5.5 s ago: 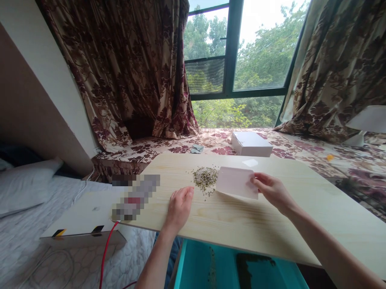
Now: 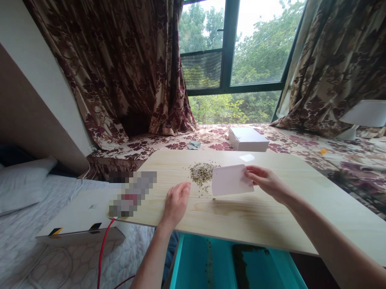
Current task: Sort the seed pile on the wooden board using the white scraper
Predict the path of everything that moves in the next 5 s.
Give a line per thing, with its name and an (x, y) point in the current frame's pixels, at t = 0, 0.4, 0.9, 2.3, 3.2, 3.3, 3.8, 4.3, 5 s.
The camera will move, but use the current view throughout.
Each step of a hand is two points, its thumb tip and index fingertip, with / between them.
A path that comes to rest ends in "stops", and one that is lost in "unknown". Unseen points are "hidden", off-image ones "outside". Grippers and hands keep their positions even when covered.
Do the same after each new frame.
white plastic scraper: (232, 181) (233, 184) (232, 184) (203, 179) (216, 209) (228, 219) (237, 175) (228, 177) (229, 180)
left hand: (188, 185)/(192, 184) (188, 185)/(192, 184) (187, 185)/(191, 184) (170, 180)/(179, 180) (174, 180)/(181, 180) (175, 180)/(182, 180) (182, 181)/(187, 182) (187, 184)/(191, 183) (187, 184)/(191, 184)
right hand: (243, 172)/(239, 171) (243, 174)/(239, 174) (243, 175)/(239, 175) (214, 172)/(213, 172) (225, 189)/(222, 189) (234, 197)/(231, 197) (250, 171)/(247, 171) (239, 174)/(236, 172) (242, 177)/(238, 175)

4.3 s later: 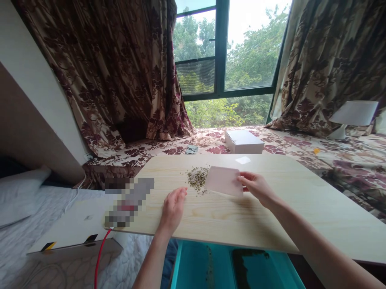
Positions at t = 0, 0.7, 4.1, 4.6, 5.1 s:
white plastic scraper: (224, 181) (225, 184) hidden hidden (236, 182)
left hand: (184, 189)/(188, 188) (184, 189)/(188, 189) (114, 219)/(122, 207) (124, 210)/(130, 199) (183, 190)/(185, 185)

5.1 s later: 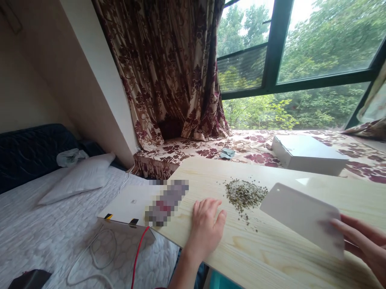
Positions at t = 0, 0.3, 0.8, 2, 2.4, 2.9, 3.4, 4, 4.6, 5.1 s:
white plastic scraper: (303, 217) (298, 222) (297, 225) (284, 216) (280, 217) (271, 212) (276, 214) (278, 222) (271, 210) (259, 208)
right hand: (327, 219)/(324, 212) (329, 225)/(322, 220) (326, 224)/(313, 220) (311, 215)/(299, 211) (305, 214)/(295, 211) (294, 208)/(287, 207) (298, 209)/(291, 208) (300, 217)/(292, 215) (295, 210)/(285, 206) (280, 205)/(273, 204)

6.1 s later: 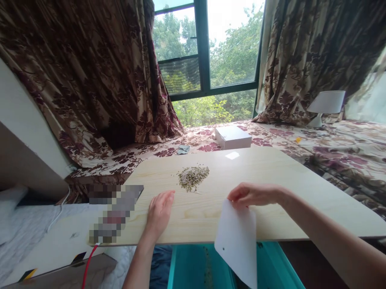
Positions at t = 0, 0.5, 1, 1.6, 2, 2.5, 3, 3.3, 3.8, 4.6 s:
white plastic scraper: (237, 239) (215, 175) (211, 178) (214, 178) (214, 180) (216, 181) (214, 182) (215, 181) (216, 181) (216, 184)
right hand: (234, 207)/(233, 209) (225, 169)/(222, 167) (221, 172)/(218, 170) (223, 172)/(222, 171) (223, 173)/(221, 172) (226, 174)/(223, 172) (223, 175)/(221, 174) (224, 174)/(222, 173) (225, 174)/(223, 173) (226, 177)/(223, 176)

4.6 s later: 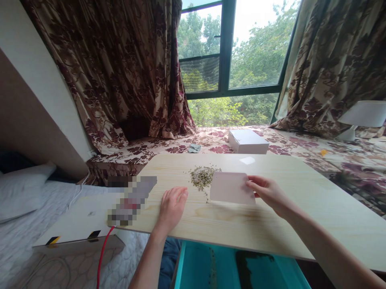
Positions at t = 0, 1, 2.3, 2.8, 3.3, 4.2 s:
white plastic scraper: (232, 188) (229, 185) (227, 187) (225, 186) (225, 187) (214, 189)
right hand: (243, 182)/(239, 181) (241, 180)/(238, 178) (239, 181)/(236, 179) (237, 180)/(234, 178) (237, 181)/(234, 179) (225, 181)/(222, 181)

